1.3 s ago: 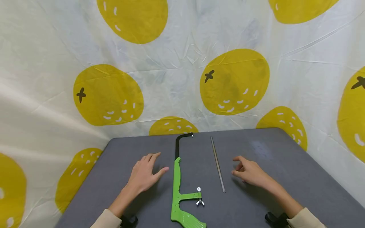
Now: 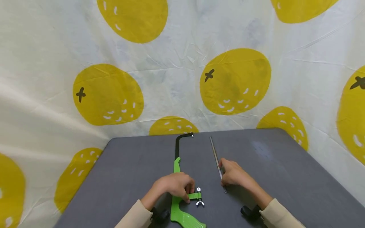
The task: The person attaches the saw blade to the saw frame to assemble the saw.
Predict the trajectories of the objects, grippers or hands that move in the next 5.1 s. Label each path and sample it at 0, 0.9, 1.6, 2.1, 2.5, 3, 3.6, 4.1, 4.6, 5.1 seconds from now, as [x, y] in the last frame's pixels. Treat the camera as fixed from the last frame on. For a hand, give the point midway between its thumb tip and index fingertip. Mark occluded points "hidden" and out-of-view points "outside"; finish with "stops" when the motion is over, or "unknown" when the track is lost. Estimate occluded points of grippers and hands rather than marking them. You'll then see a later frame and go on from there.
thin metal saw blade: [217, 164] [217, 163] [215, 162] [211, 158] [206, 158] [201, 159] [200, 159] stops
right hand: [225, 177] [223, 180] [219, 174] [217, 167] [212, 166] [208, 168] [208, 169] [208, 167] [207, 168] [204, 173]

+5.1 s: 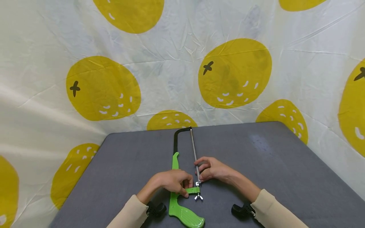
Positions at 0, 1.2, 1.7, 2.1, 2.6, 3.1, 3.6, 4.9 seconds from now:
right hand: [201, 171] [199, 176] [199, 176] [200, 176] [202, 178] [206, 189] [209, 195] [207, 204]

